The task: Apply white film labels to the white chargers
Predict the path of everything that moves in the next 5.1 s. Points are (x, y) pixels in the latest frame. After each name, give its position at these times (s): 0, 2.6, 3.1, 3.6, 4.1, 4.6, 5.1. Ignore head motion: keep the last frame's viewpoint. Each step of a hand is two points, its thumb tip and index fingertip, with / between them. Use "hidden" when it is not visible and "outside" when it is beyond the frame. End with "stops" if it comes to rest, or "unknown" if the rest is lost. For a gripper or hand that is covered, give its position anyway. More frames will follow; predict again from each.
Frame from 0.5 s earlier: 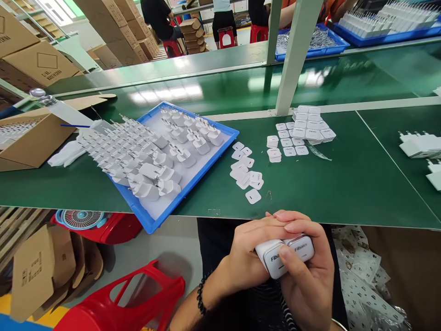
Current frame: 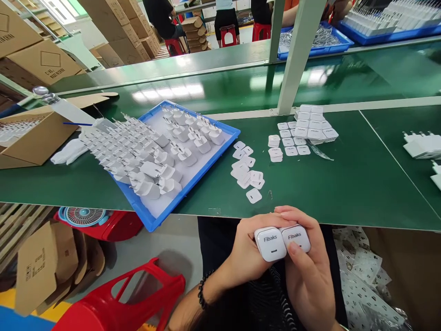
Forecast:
pair of white chargers: (283, 242) (136, 198) (122, 192) hidden hidden hidden hidden
white charger: hidden hidden (143, 209) (143, 209) (140, 201) (132, 199) hidden
white charger: hidden hidden hidden (151, 187) (151, 187) (150, 189) (138, 188)
left hand: (297, 247)/(300, 229) (146, 222)/(161, 194) (130, 200)/(127, 182) (124, 196)/(125, 186) (138, 202)/(136, 190) (129, 205)/(128, 191) (153, 225)/(147, 204)
right hand: (293, 241)/(287, 220) (207, 170)/(210, 170) (132, 179)/(135, 171) (141, 172)/(134, 176) (152, 175)/(147, 175) (153, 188)/(156, 181) (143, 189)/(129, 178)

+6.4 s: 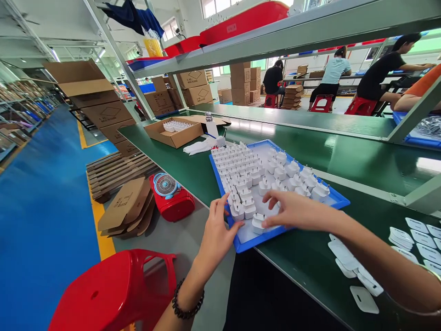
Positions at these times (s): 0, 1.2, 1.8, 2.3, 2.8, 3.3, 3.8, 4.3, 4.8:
white charger: hidden (302, 193) hidden hidden (298, 192) (287, 193) (297, 191) (267, 188) hidden
left hand: (238, 220)/(230, 195) (241, 228)/(241, 214) (239, 226)/(230, 207) (242, 226)/(232, 206) (241, 230)/(232, 208) (279, 171)/(297, 171) (285, 184)/(291, 181) (257, 193)/(255, 189) (282, 178)/(286, 168)
right hand: (259, 220)/(263, 208) (269, 212)/(265, 206) (261, 192)/(261, 185) (262, 185)/(263, 178) (290, 176)/(295, 172) (284, 203)/(291, 189) (296, 200)/(292, 189) (262, 189)/(263, 183) (312, 179)/(318, 169)

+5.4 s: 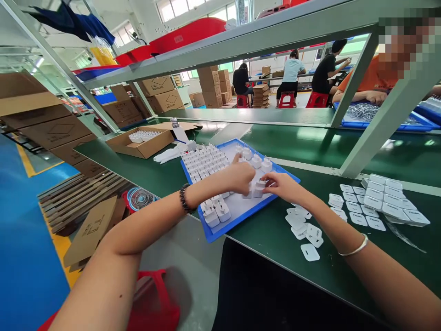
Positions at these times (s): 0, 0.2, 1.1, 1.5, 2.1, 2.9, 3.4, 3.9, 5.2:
white charger: (259, 188) (237, 191) hidden hidden hidden hidden hidden hidden hidden
white charger: (267, 165) (267, 165) (266, 175) (246, 198) (242, 201) (242, 201) (242, 201) (242, 201) hidden
white charger: hidden hidden hidden (245, 167) (248, 163) (236, 172) hidden hidden hidden
white charger: hidden hidden hidden hidden hidden (244, 152) (244, 152) (254, 177) hidden
left hand: (244, 187)/(243, 187) (228, 195)/(229, 190) (259, 169)/(258, 163) (237, 207)/(236, 202) (232, 156)/(242, 155) (237, 169)/(235, 165) (242, 154)/(242, 149) (250, 173)/(250, 171) (187, 191)/(202, 187)
right hand: (263, 190)/(259, 184) (245, 192)/(236, 187) (266, 180)/(264, 172) (252, 202)/(240, 195) (245, 172)/(250, 160) (232, 175)/(234, 173) (242, 152)/(246, 148) (252, 176)/(253, 173) (277, 171)/(279, 169)

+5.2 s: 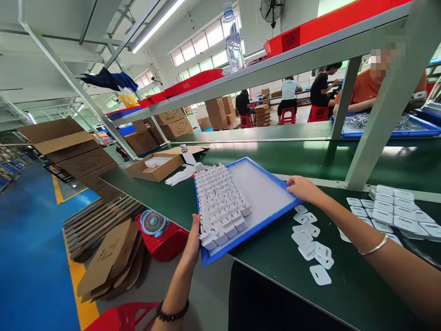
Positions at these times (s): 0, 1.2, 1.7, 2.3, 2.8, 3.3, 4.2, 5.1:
blue plastic tray: (241, 206) (221, 201) stops
pair of white chargers: hidden outside outside outside (370, 294) (320, 283) (320, 274) (355, 299)
small stack of white labels: (347, 225) (347, 225) (347, 225) (347, 225) (347, 225) (347, 225) (344, 219) (365, 271)

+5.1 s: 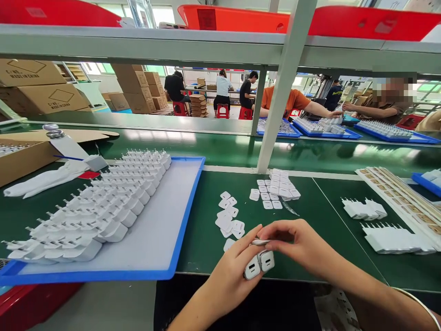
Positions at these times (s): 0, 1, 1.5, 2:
pair of white chargers: (259, 264) (254, 262) (258, 269) (260, 275)
small stack of white labels: (260, 242) (252, 236) (258, 242) (261, 247)
white Fibaks film label: hidden (285, 253) (271, 258) (274, 263)
left hand: (257, 266)/(272, 244) (265, 261)/(264, 241) (264, 262)/(271, 244) (264, 267)/(270, 249)
right hand: (263, 244)/(261, 245) (287, 256)/(290, 262) (275, 257)/(281, 272) (275, 255)/(286, 277)

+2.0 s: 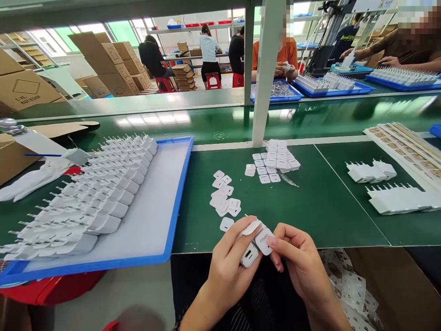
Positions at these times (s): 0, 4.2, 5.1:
pair of white chargers: (256, 248) (220, 232) (234, 249)
small stack of white labels: (252, 227) (212, 207) (231, 222)
white Fibaks film label: (265, 242) (228, 225) (244, 242)
left hand: (256, 245)/(261, 228) (233, 237)/(229, 214) (250, 256)/(246, 230)
right hand: (266, 235)/(279, 254) (267, 238)/(254, 237) (242, 233)/(237, 226)

